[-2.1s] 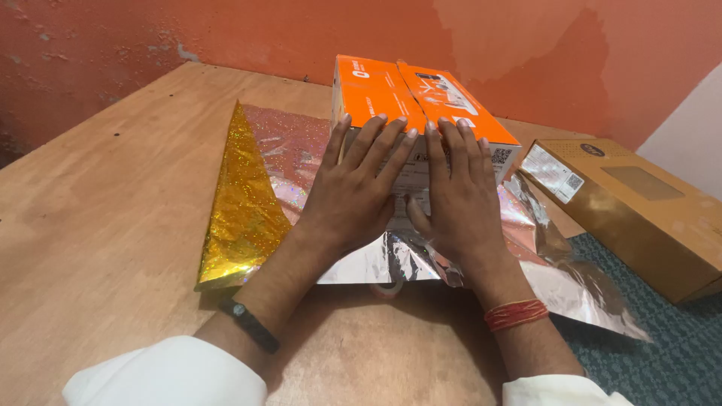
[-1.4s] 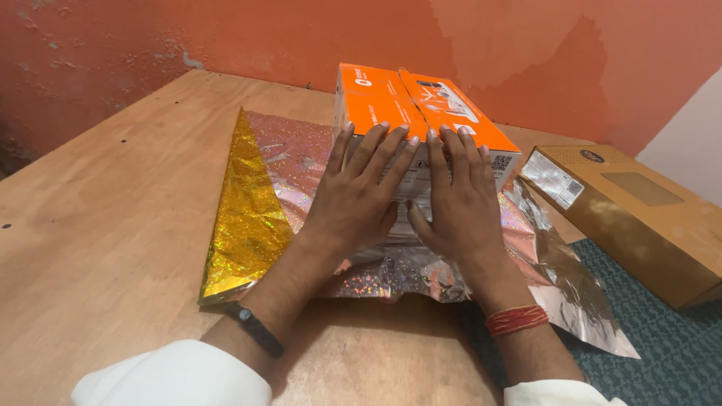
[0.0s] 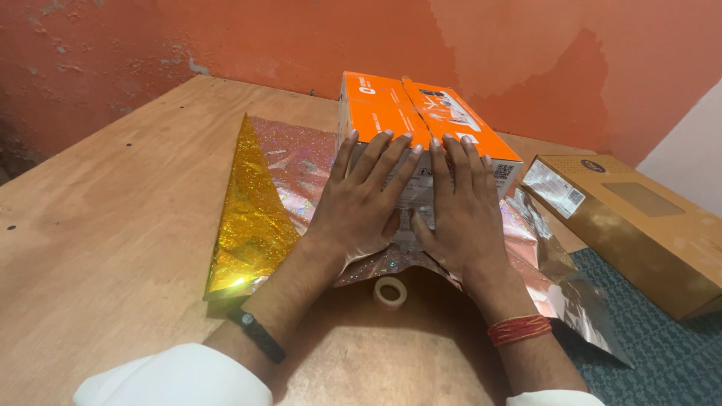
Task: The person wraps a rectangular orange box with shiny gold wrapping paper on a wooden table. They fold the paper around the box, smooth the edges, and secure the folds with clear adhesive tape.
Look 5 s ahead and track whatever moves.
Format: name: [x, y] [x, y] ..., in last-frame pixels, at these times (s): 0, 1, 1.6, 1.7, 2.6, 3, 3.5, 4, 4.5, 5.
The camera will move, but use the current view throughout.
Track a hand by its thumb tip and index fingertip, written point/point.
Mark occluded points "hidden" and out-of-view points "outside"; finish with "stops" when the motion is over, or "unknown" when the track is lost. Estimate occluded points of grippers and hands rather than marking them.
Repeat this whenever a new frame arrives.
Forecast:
orange and white cardboard box: [422, 135] [422, 135] [422, 135] [422, 135] [422, 135] [422, 135] [420, 162] stops
shiny gold wrapping paper: [393, 257] [393, 257] [393, 257] [393, 257] [393, 257] [384, 267] [378, 268] [376, 266] stops
left hand: [389, 209]/[416, 148] [389, 210]/[415, 149] [389, 209]/[415, 151] [389, 209]/[415, 151] [365, 215]/[329, 118] [339, 248]/[320, 212] [323, 238]/[302, 222] [283, 211]/[282, 200] [311, 207]/[303, 198] [323, 249]/[310, 232]
right hand: [412, 213]/[437, 143] [413, 213]/[439, 143] [413, 214]/[438, 143] [413, 213]/[437, 143] [461, 197]/[531, 154] [448, 231]/[491, 181] [465, 207]/[493, 183] [463, 209]/[494, 182] [462, 211]/[476, 197] [448, 222]/[464, 211]

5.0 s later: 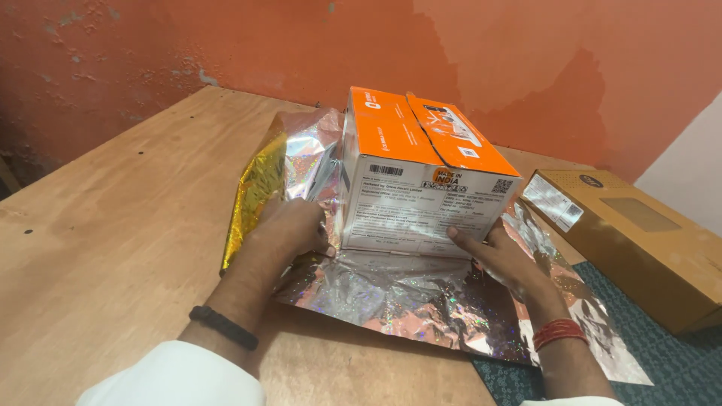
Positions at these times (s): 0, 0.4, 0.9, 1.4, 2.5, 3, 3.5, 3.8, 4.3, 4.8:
orange and white cardboard box: [423, 171] [399, 171] [402, 173] [400, 172] [396, 167] [396, 160] [396, 157] [397, 160] [395, 158] [388, 152]
shiny gold wrapping paper: [378, 274] [379, 278] [376, 281] [375, 280] [389, 250] [447, 243] [437, 235] [433, 239] [472, 246] [468, 240]
left hand: [328, 257]/[315, 240] [302, 239]/[301, 212] [316, 210]/[313, 183] [342, 250]/[302, 197] [316, 199]/[306, 161] [454, 263]/[436, 196] [408, 221]/[415, 186] [409, 234]/[405, 210] [427, 260]/[424, 255] [421, 267]/[444, 161]
right hand: [451, 234]/[466, 223] [425, 267]/[439, 234] [442, 287]/[448, 246] [441, 284]/[454, 248] [477, 267]/[512, 232] [547, 279]/[571, 276] [551, 277]/[554, 259] [548, 266]/[548, 270] [552, 230]/[550, 214] [513, 181]/[504, 166]

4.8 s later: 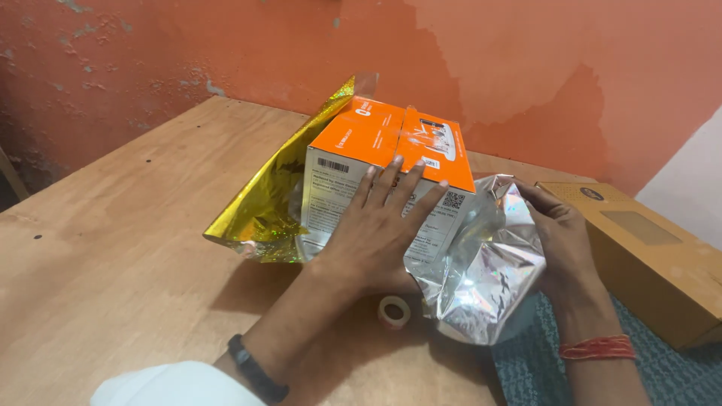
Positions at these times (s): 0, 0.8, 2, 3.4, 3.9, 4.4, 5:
shiny gold wrapping paper: [468, 259] [474, 259] [388, 286] [399, 245] [381, 209] [373, 196] [383, 193]
left hand: [423, 285]/[445, 180] [448, 245]/[466, 185] [343, 229]/[356, 174] [379, 232]/[376, 206] [295, 182]/[292, 174] [225, 163]/[226, 165] [296, 165]/[264, 150]
right hand: [515, 200]/[507, 184] [513, 201]/[515, 182] [464, 276]/[471, 268] [494, 241]/[502, 230] [542, 200]/[558, 198] [534, 189]/[532, 174] [488, 202]/[496, 185]

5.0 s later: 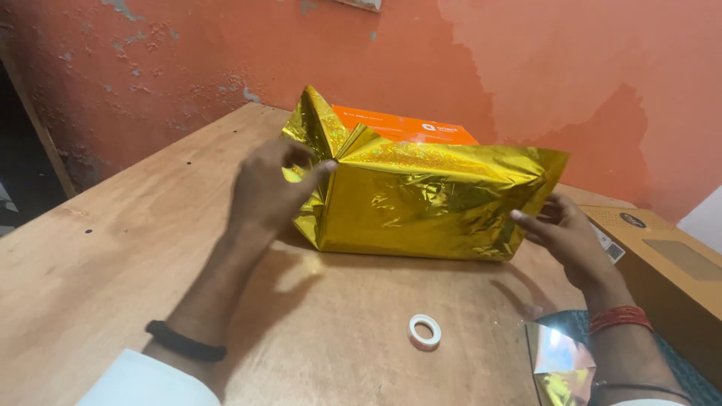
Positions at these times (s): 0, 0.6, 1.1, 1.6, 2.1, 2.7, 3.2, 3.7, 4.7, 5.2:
orange and white cardboard box: [406, 135] [413, 147] [425, 152] [423, 153] [419, 145] stops
shiny gold wrapping paper: [412, 201] [396, 202] [418, 220] [411, 222] [412, 215] [404, 205] [402, 200] [405, 200] [405, 209] [402, 210]
left hand: [330, 170]/[299, 154] [344, 197]/[324, 175] [337, 204]/[322, 176] [289, 197]/[277, 170] [275, 188]/[271, 178] [252, 187]/[253, 177] [251, 179]/[253, 175] [247, 178]/[250, 175] [238, 169]/[247, 167] [233, 168]/[243, 165]
right hand: [518, 216]/[526, 198] [492, 228]/[493, 216] [519, 256]/[521, 231] [515, 272]/[515, 244] [523, 270]/[520, 246] [527, 262]/[516, 257] [533, 260]/[531, 250] [558, 258]/[547, 248] [540, 262]/[540, 247] [547, 254]/[528, 247]

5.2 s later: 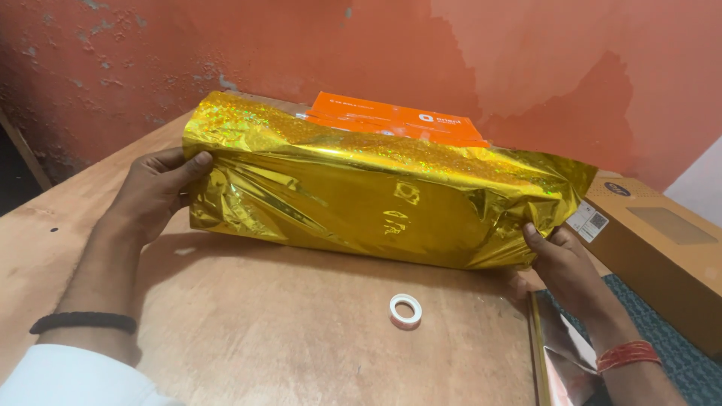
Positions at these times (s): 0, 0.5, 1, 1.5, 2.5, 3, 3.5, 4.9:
left hand: [205, 158]/[216, 155] [201, 156]/[212, 151] [200, 153]/[213, 150] [205, 156]/[216, 155] [220, 171]/[225, 156] [235, 165]/[242, 152] [236, 157]/[250, 155] [230, 157]/[247, 150]
right hand: [531, 228]/[513, 222] [533, 224]/[515, 215] [532, 222]/[515, 211] [538, 230]/[534, 218] [507, 240]/[512, 222] [517, 226]/[510, 210] [523, 227]/[513, 212] [526, 230]/[511, 214]

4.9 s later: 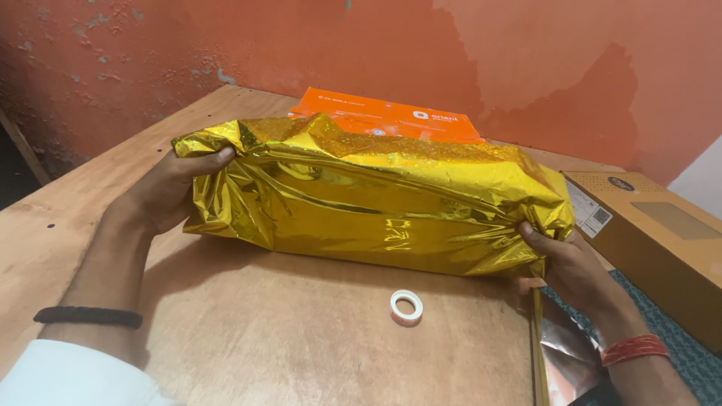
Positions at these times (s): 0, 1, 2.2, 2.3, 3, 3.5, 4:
shiny gold wrapping paper: [378, 197] [365, 193] [352, 237] [356, 220] [376, 183] [373, 185] [370, 182]
left hand: [229, 152]/[246, 145] [209, 162]/[214, 149] [190, 137]/[192, 123] [184, 126]/[186, 116] [195, 104]/[206, 102] [221, 85]/[224, 88] [217, 91]/[223, 102]
right hand: [529, 225]/[514, 209] [536, 228]/[532, 212] [569, 197]/[575, 200] [582, 199]/[580, 187] [579, 176]/[568, 173] [587, 138]/[570, 143] [556, 154]/[551, 165]

